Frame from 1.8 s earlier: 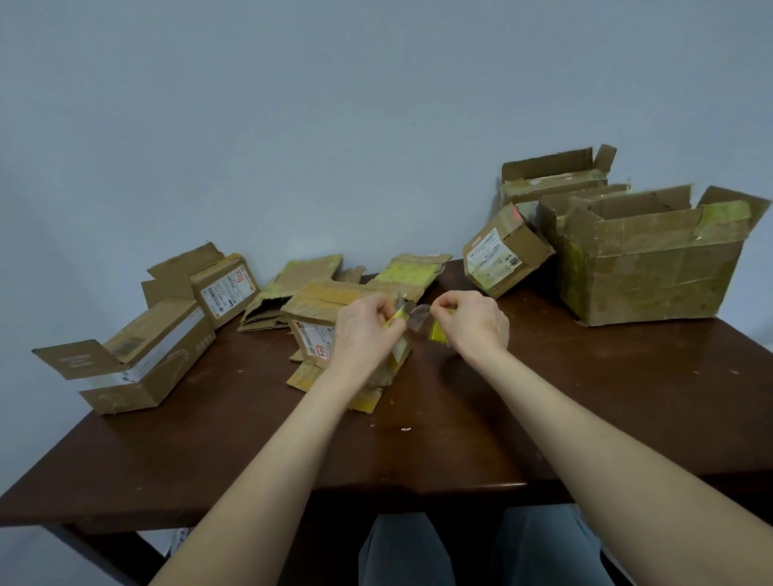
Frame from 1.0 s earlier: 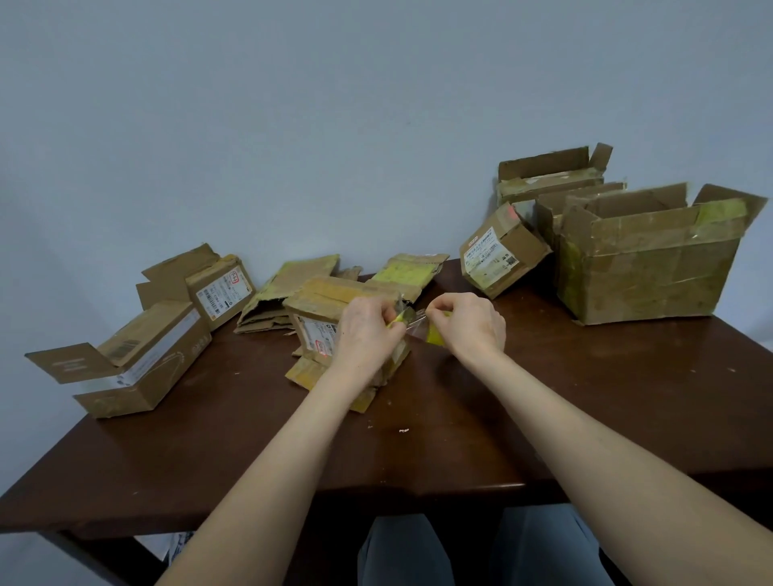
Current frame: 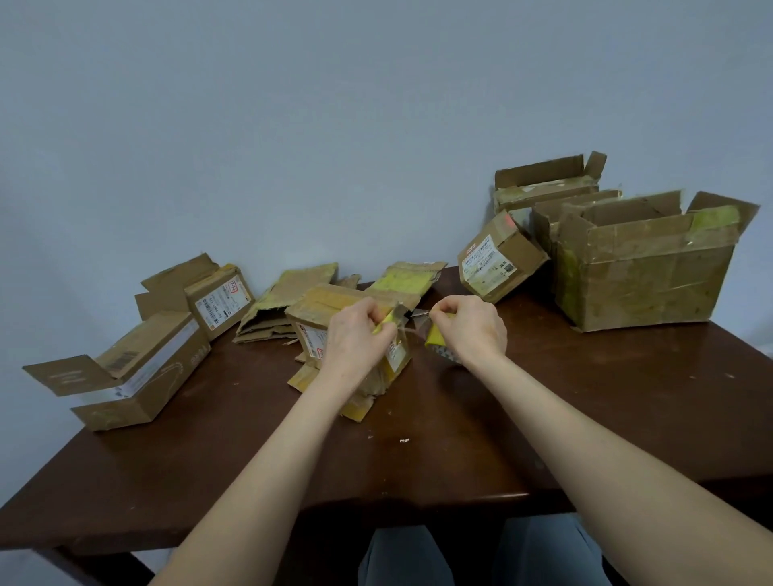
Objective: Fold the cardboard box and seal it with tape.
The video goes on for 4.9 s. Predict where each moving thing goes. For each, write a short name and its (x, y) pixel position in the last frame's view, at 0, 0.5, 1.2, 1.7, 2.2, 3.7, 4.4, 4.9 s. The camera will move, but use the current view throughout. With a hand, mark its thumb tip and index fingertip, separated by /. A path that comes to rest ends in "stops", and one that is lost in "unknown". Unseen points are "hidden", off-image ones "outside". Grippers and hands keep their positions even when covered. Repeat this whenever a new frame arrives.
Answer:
yellow tape roll: (442, 343) (467, 335) (535, 314) (532, 307) (518, 355) (532, 346) stops
yellow utility knife: (385, 321) (426, 330) hidden hidden (442, 369) (227, 410) stops
cardboard box with orange tape and red-stamped label: (339, 343) (346, 335) (355, 336) (355, 336) (355, 336) (373, 350) (362, 323) (494, 149)
left hand: (384, 321)/(380, 325) (418, 350)/(413, 337) (528, 288)/(522, 279) (508, 284)/(508, 291) (444, 379)/(426, 368) (326, 307)/(333, 318) (295, 268)/(299, 292) (443, 149)/(439, 142)
right hand: (439, 306)/(430, 312) (465, 289)/(461, 293) (535, 273)/(523, 277) (516, 296)/(519, 280) (487, 322)/(491, 305) (384, 300)/(409, 297) (404, 262)/(413, 295) (554, 128)/(570, 116)

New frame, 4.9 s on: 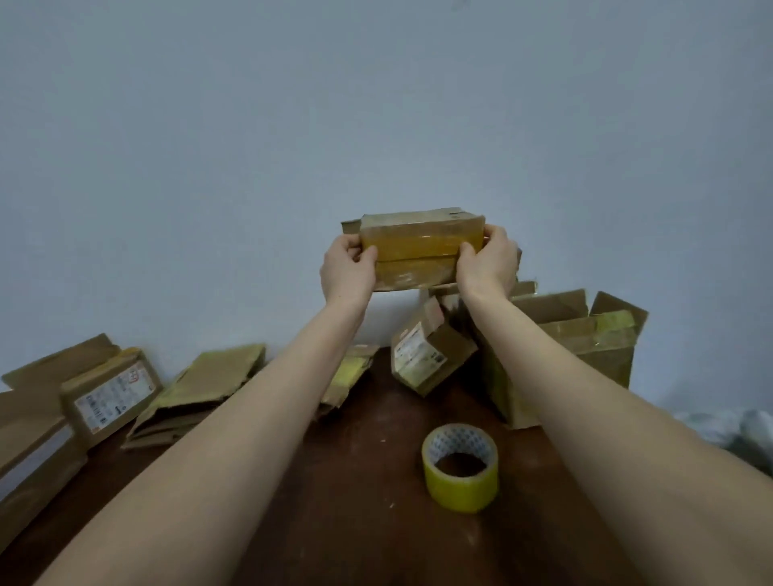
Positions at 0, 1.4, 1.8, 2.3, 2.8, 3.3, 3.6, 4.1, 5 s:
cardboard box with orange tape and red-stamped label: (419, 249) (490, 266) stops
cardboard box with yellow-green tape: (347, 375) (330, 364) (301, 382) (262, 457) (257, 465) (263, 473) (266, 473) (265, 479) (274, 484)
left hand: (369, 247)/(366, 240) (301, 360)/(294, 361) (293, 373)/(233, 352) (259, 457)/(206, 404) (242, 429)/(228, 414) (231, 420)/(251, 403) (231, 414)/(253, 396) (262, 435)/(265, 391) (256, 416)/(274, 394)
right hand: (472, 235)/(485, 224) (356, 370)/(362, 361) (332, 390)/(338, 353) (289, 463)/(306, 380) (289, 427)/(309, 374) (268, 437)/(275, 389) (263, 439)/(268, 392) (260, 442)/(266, 386) (439, 506)/(455, 479)

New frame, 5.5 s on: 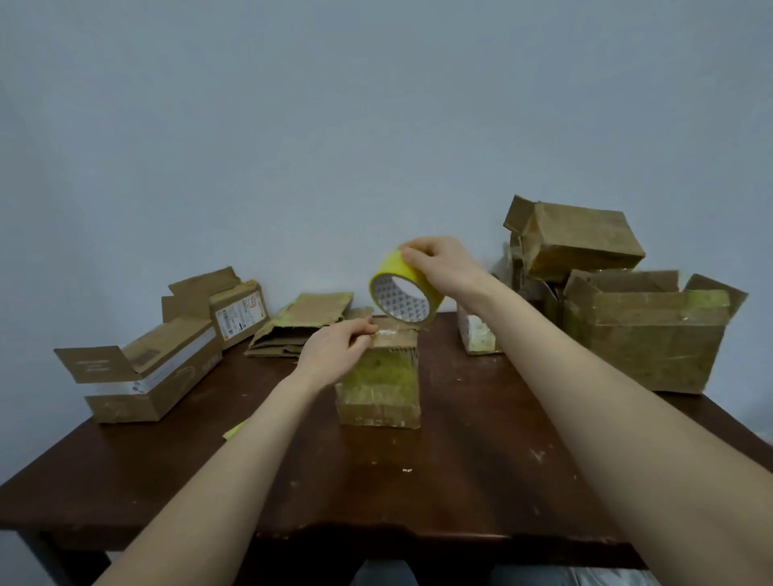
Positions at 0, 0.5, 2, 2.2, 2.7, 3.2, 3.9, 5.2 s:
yellow tape roll: (406, 289) (381, 304) (409, 301) (402, 305) (400, 306) (414, 302) (452, 325) (454, 361)
left hand: (365, 332)/(378, 327) (360, 276)/(361, 295) (327, 319)/(331, 326) (345, 339)/(349, 344) (408, 344)/(387, 299) (404, 356)/(385, 315) (429, 354)/(406, 313) (412, 340)/(413, 308)
right hand: (404, 251)/(395, 258) (362, 266)/(364, 269) (377, 284)/(397, 268) (371, 287)/(387, 269) (372, 286)/(381, 263) (403, 285)/(416, 273) (436, 308)/(441, 293) (439, 359)/(448, 338)

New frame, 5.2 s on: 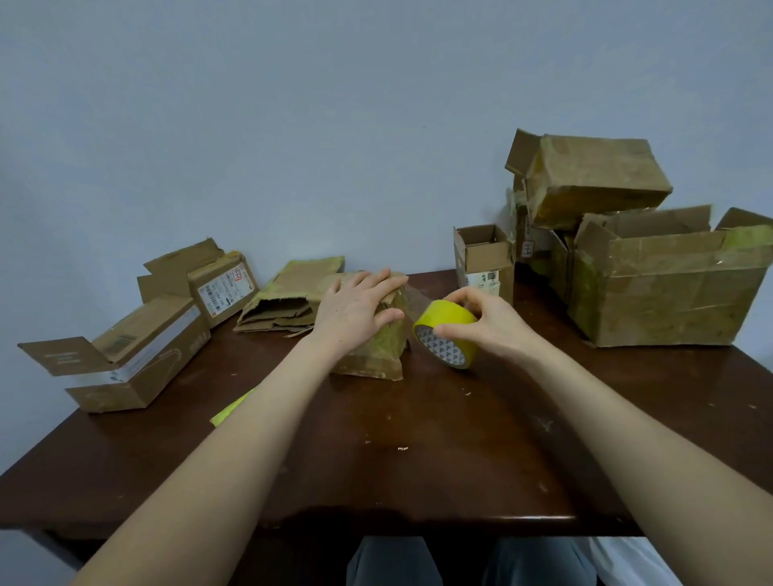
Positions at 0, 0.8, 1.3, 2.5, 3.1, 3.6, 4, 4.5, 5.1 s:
yellow tape roll: (446, 335) (433, 341) (430, 346) (389, 335) (419, 341) (420, 333) (435, 331) (441, 333) (444, 344)
yellow utility knife: (231, 410) (231, 410) (231, 410) (251, 398) (371, 264) (375, 264) (367, 274) (362, 272) (384, 299)
cardboard box with yellow-green tape: (372, 332) (365, 331) (364, 330) (333, 327) (352, 326) (336, 326) (333, 328) (334, 327) (334, 311)
left hand: (403, 308)/(403, 272) (393, 308)/(391, 268) (391, 307)/(397, 274) (244, 403)/(242, 396) (376, 270)/(368, 279) (379, 270)/(366, 279) (369, 283)/(358, 287) (363, 277)/(360, 286) (387, 298)/(381, 278)
right hand: (433, 329)/(443, 303) (430, 337)/(438, 299) (418, 327)/(427, 302) (370, 330)/(385, 295) (403, 312)/(410, 309) (408, 307)/(411, 313) (420, 306)/(423, 295) (421, 295)/(422, 298) (424, 300)/(421, 309)

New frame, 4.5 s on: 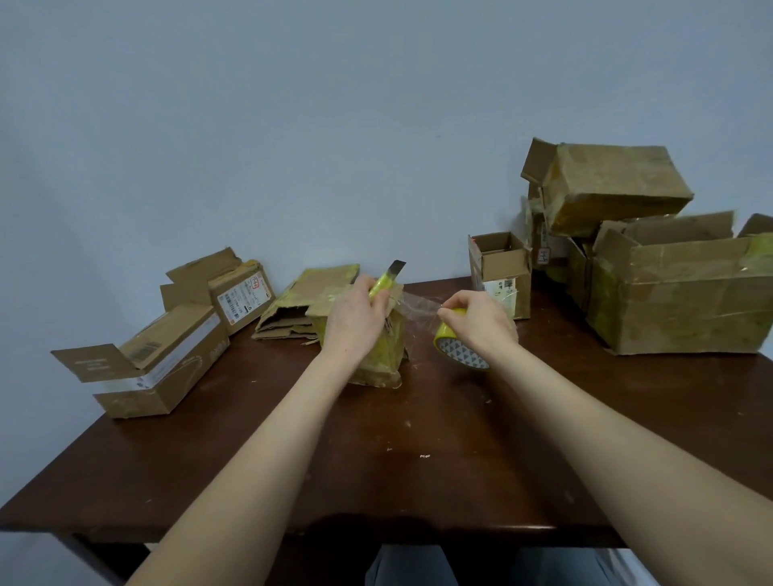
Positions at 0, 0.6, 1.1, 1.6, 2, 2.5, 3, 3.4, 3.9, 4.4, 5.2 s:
yellow tape roll: (461, 341) (464, 351) (456, 346) (452, 341) (457, 352) (465, 357) (476, 352) (496, 341) (525, 338) (534, 346) (526, 336)
yellow utility knife: (385, 280) (408, 308) (412, 318) (411, 324) (411, 328) (411, 334) (402, 354) (458, 374) stops
cardboard box with yellow-green tape: (362, 335) (397, 297) stops
left hand: (384, 285)/(380, 294) (408, 306)/(402, 286) (408, 312)/(406, 302) (400, 309)/(409, 297) (395, 322)/(404, 320) (403, 329)/(408, 313) (394, 348)/(395, 339) (455, 310)/(453, 300) (511, 313)/(498, 306) (496, 297)/(504, 310) (500, 312)/(503, 316)
right hand: (441, 303)/(441, 306) (444, 307)/(441, 317) (446, 307)/(438, 315) (442, 303)/(432, 310) (443, 309)/(435, 318) (449, 312)/(444, 321) (464, 304)/(461, 311) (488, 296)/(485, 302) (521, 300)/(516, 305) (523, 303)/(524, 309) (517, 305)/(515, 303)

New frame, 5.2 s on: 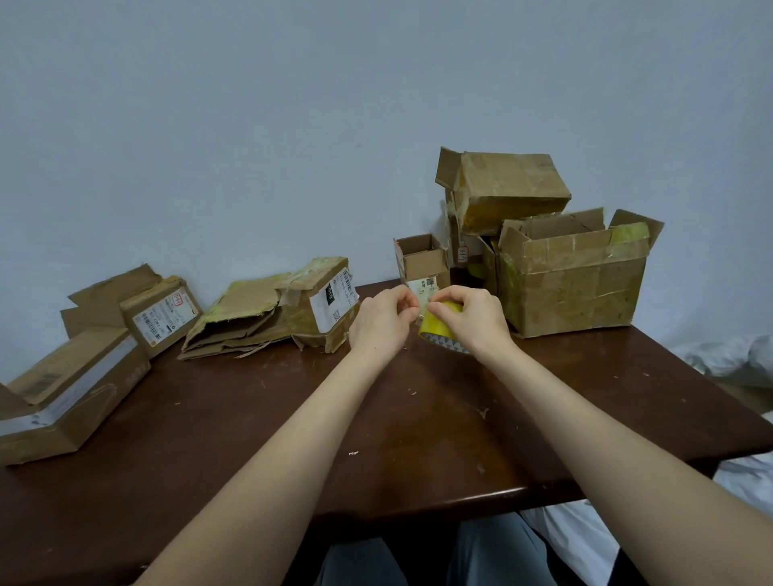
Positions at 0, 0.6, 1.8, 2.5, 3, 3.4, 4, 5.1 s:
yellow tape roll: (443, 329) (437, 328) (479, 343) (479, 343) (479, 343) (479, 343) (479, 343) hidden
cardboard box with yellow-green tape: (319, 303) (319, 303) (323, 297) (329, 308) (321, 320) (322, 328) (258, 308) (131, 371)
left hand: (416, 308)/(418, 311) (416, 304)/(418, 307) (303, 273)/(313, 263) (317, 273)/(298, 270) (298, 296)/(283, 300) (297, 290)/(280, 303) (226, 296)/(222, 304) (109, 384)/(108, 381)
right hand: (430, 301)/(429, 298) (428, 298)/(428, 288) (356, 276)/(364, 271) (346, 262)/(359, 255) (334, 290)/(355, 285) (347, 279)/(358, 299) (296, 272)/(299, 290) (175, 360)/(191, 347)

